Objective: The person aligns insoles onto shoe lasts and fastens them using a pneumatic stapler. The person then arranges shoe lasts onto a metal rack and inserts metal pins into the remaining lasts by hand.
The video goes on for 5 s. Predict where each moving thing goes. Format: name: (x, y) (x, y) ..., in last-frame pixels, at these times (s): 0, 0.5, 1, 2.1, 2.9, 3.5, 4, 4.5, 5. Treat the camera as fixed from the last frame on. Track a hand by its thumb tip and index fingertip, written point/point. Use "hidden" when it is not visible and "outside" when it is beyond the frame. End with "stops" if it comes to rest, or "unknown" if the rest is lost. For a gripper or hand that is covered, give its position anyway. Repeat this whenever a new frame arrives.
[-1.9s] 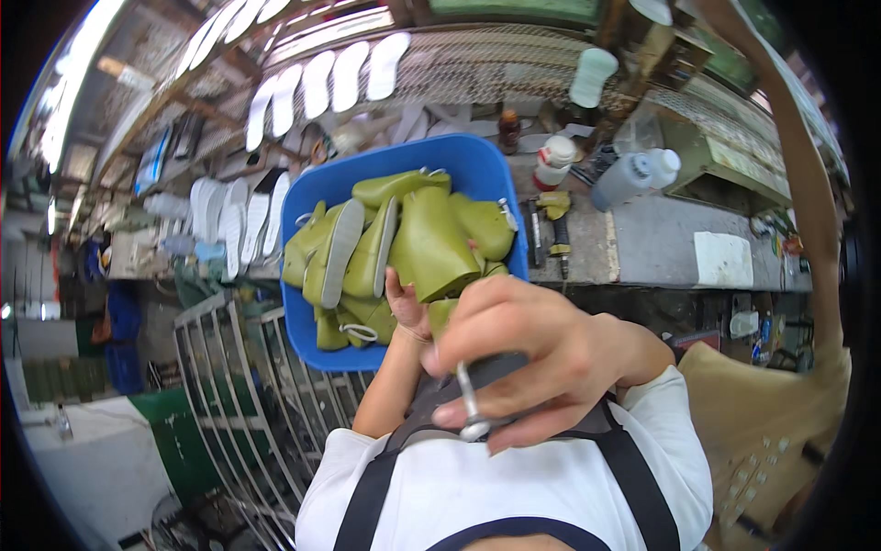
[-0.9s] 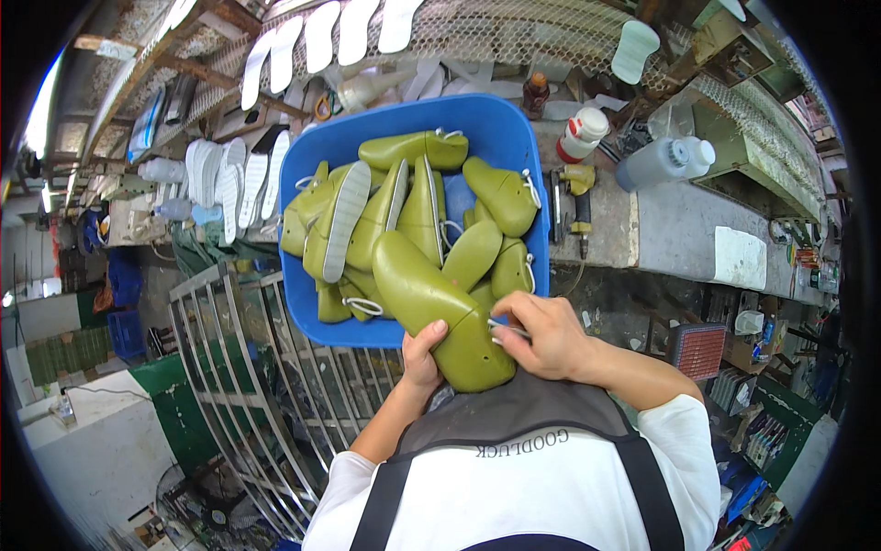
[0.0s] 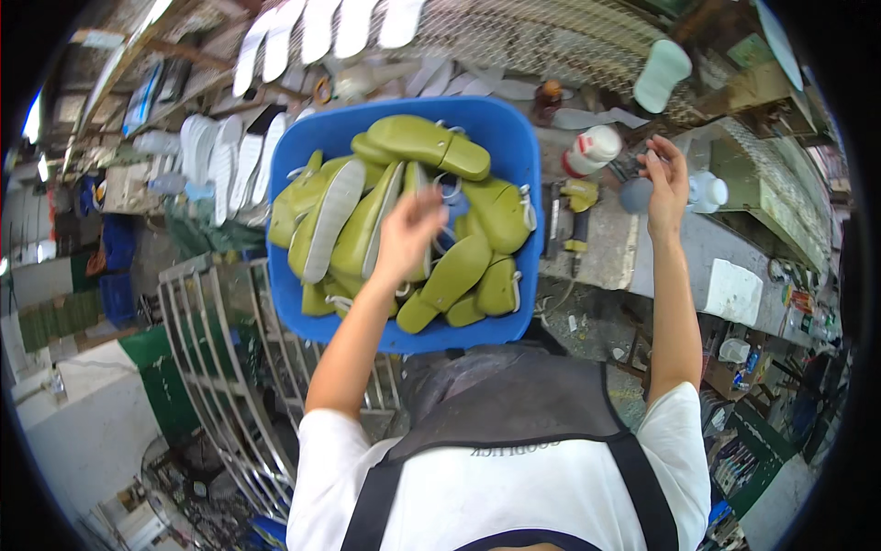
yellow pneumatic stapler: (575, 209) (575, 209) (575, 209) (575, 209) (572, 202) (540, 321) (622, 256) (575, 218) (572, 223)
green shoe last: (447, 280) (450, 280) (453, 279) (509, 362) (436, 338) (466, 334) (414, 296) (424, 181) (424, 181)
green shoe last: (497, 287) (497, 287) (497, 287) (497, 287) (497, 287) (497, 287) (497, 287) (479, 272) (468, 293)
white insole: (661, 76) (658, 74) (599, 115) (503, 366) (414, 330) (475, 327) (423, 286) (426, 182) (426, 182)
left hand: (439, 219)/(428, 193) (439, 294)/(413, 300) (470, 289)/(434, 285) (490, 405)/(505, 339) (431, 369)/(437, 335) (482, 364)/(481, 313) (432, 287)/(448, 277) (518, 254)/(464, 235) (436, 291)/(459, 282)
right hand: (646, 150)/(645, 136) (639, 71)/(668, 61) (607, 163)/(633, 104) (512, 353)/(486, 298) (565, 222)/(589, 213) (558, 354)/(550, 310) (604, 280)/(602, 269) (568, 210)/(562, 215) (477, 86)/(481, 66)

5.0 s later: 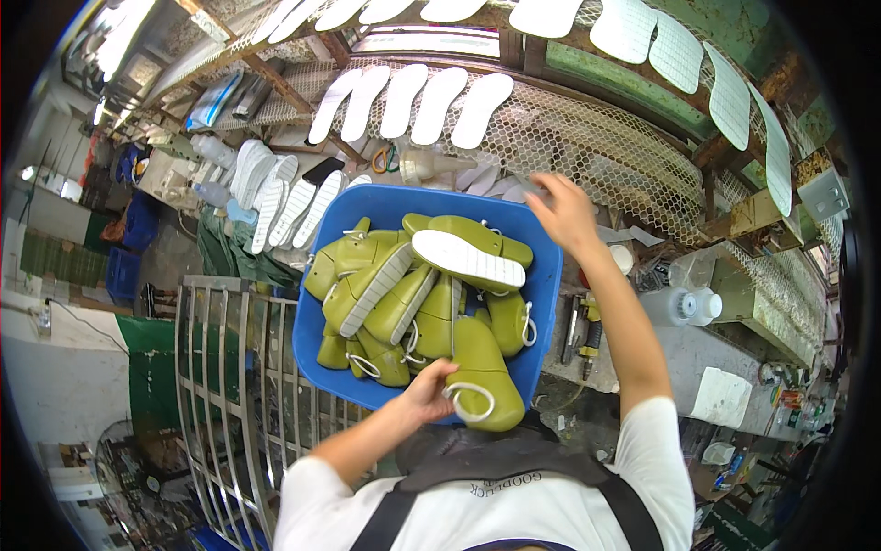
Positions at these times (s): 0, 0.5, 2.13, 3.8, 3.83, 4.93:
yellow pneumatic stapler: (586, 324) (586, 324) (586, 324) (608, 407) (618, 387) (571, 325)
green shoe last: (482, 375) (417, 369) (504, 428) (463, 383) (465, 379) (524, 313)
white insole: (480, 110) (512, 108) (510, 436) (466, 382) (469, 377) (544, 288)
left hand: (455, 368)/(474, 364) (409, 377)/(441, 360) (479, 475)/(500, 424) (471, 397)/(478, 381) (472, 391)/(476, 373) (374, 348)/(359, 337)
right hand: (529, 197)/(535, 179) (493, 127)/(511, 112) (518, 417)/(495, 383) (585, 424)/(584, 414) (600, 402)/(600, 399) (526, 220)/(524, 209)

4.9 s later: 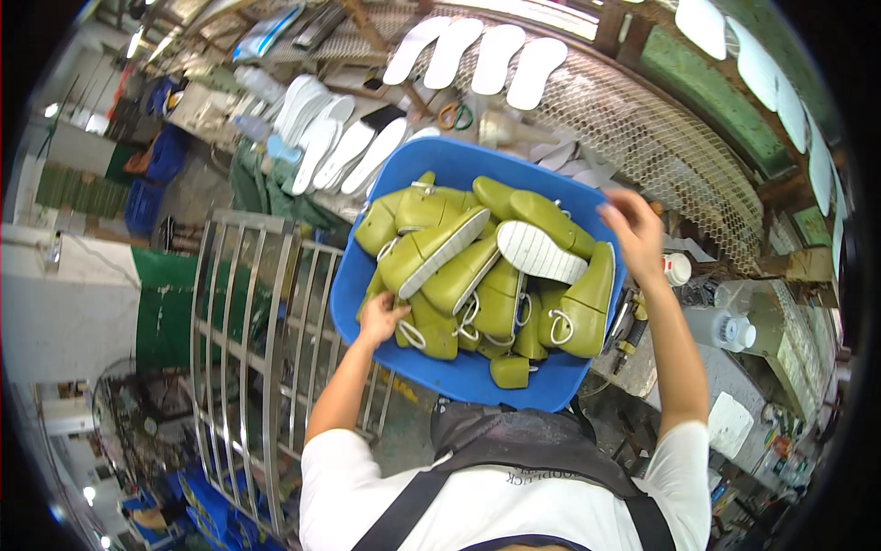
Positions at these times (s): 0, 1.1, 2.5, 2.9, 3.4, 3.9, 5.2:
yellow pneumatic stapler: (632, 324) (632, 324) (639, 358) (598, 387) (669, 352) (632, 312) (632, 312)
green shoe last: (427, 328) (509, 360) (520, 364) (532, 382) (510, 349) (530, 319) (530, 319)
white insole: (535, 73) (515, 365) (529, 362) (539, 382) (513, 349) (539, 314) (539, 314)
white insole: (497, 59) (497, 59) (497, 59) (497, 59) (497, 59) (497, 59) (513, 117)
left hand: (410, 311)/(394, 297) (506, 400)/(528, 360) (519, 391)/(519, 366) (533, 408)/(535, 373) (510, 344)/(521, 350) (425, 259)/(425, 254) (438, 208)/(427, 222)
right hand: (608, 208)/(606, 196) (514, 413)/(568, 343) (623, 361)/(628, 352) (599, 420)/(600, 386) (653, 346)/(650, 344) (646, 316)/(655, 316) (520, 196)/(558, 149)

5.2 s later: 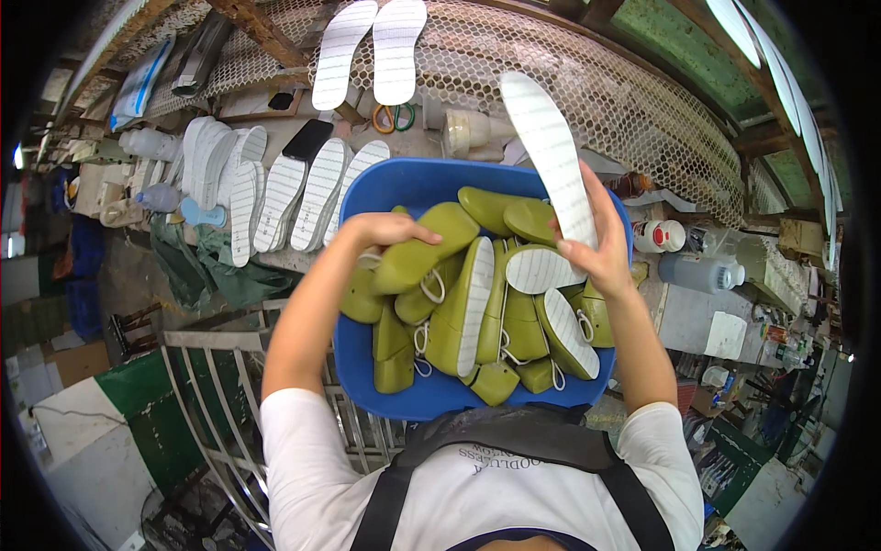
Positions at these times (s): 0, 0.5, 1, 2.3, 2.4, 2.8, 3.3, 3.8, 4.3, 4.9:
yellow pneumatic stapler: (639, 273) (639, 273) (639, 273) (671, 412) (656, 420) (627, 468) (634, 284) stops
green shoe last: (595, 314) (595, 314) (595, 314) (595, 314) (595, 314) (595, 314) (595, 314) (599, 277) (386, 464) (214, 395)
green shoe last: (424, 248) (516, 366) (624, 435) (588, 407) (586, 410) (564, 395) (590, 381) (705, 384) (469, 350) (198, 359)
white insole: (551, 154) (534, 374) (636, 445) (604, 415) (601, 420) (581, 407) (608, 400) (700, 379) hidden hidden
left hand: (438, 244)/(423, 256) (525, 404)/(514, 349) (596, 470)/(598, 410) (596, 435)/(594, 395) (596, 434)/(594, 395) (580, 414)/(576, 391) (584, 396)/(598, 362) (616, 275)/(582, 234) (389, 486)/(355, 436) (198, 439)/(187, 426)
right hand: (564, 244)/(579, 167) (528, 439)/(563, 374) (655, 439)/(631, 406) (657, 415)/(658, 385) (652, 433)/(651, 401) (630, 474)/(626, 449) (630, 286)/(635, 279) (710, 408)/(696, 353) (525, 398)/(459, 323) (256, 408)/(223, 379)

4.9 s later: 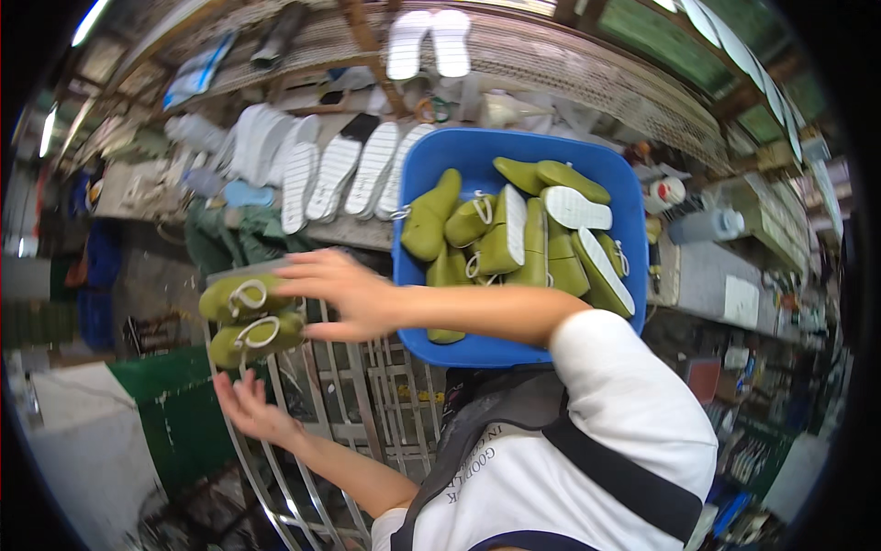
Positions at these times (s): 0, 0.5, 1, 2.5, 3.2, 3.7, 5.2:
green shoe last: (575, 211) (562, 218) (559, 188) (295, 403) (317, 366) (402, 450) (440, 425)
green shoe last with insole: (504, 231) (506, 233) (423, 325) (290, 461) stops
white insole: (577, 209) (561, 216) hidden hidden hidden hidden (376, 431)
left hand: (232, 386)/(218, 376) (528, 259)/(514, 207) (392, 361)/(439, 293) (319, 433)/(349, 383) (302, 404)/(348, 360) (387, 460)/(397, 370) (460, 443)/(430, 400)
right hand: (316, 333)/(285, 294) (592, 232)/(570, 198) (629, 211)/(567, 186) (291, 456)/(352, 454) (363, 393)/(397, 383) (544, 550)/(558, 540) (495, 436)/(468, 411)

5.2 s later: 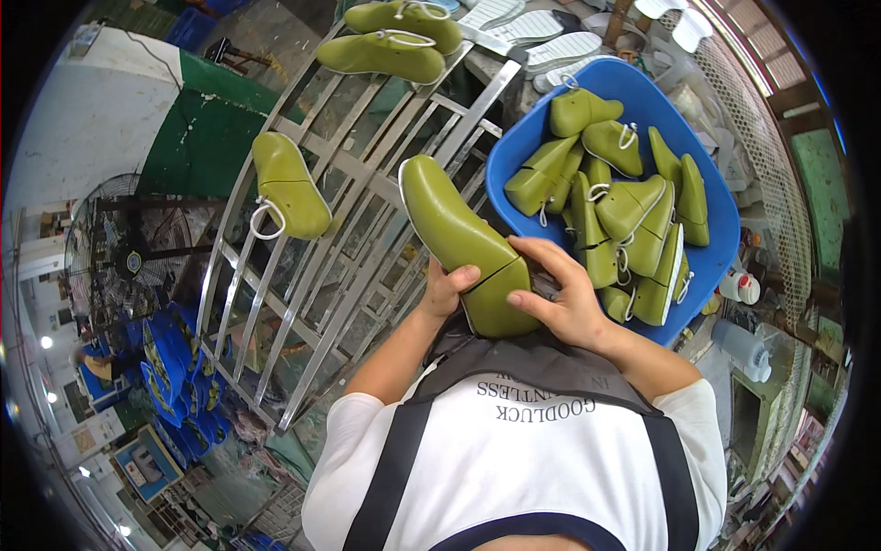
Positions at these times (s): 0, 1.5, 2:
green shoe last: (465, 248) (346, 96) (346, 96)
green shoe last: (659, 278) (659, 272) (712, 313)
green shoe last with insole: (650, 230) (650, 230) (613, 203)
white insole: (676, 273) (665, 263) (698, 299)
left hand: (476, 273)/(476, 220) (492, 121)/(482, 92) (629, 201)/(618, 159)
right hand: (516, 291)/(514, 244) (640, 302)/(673, 283) (744, 371)/(723, 302)

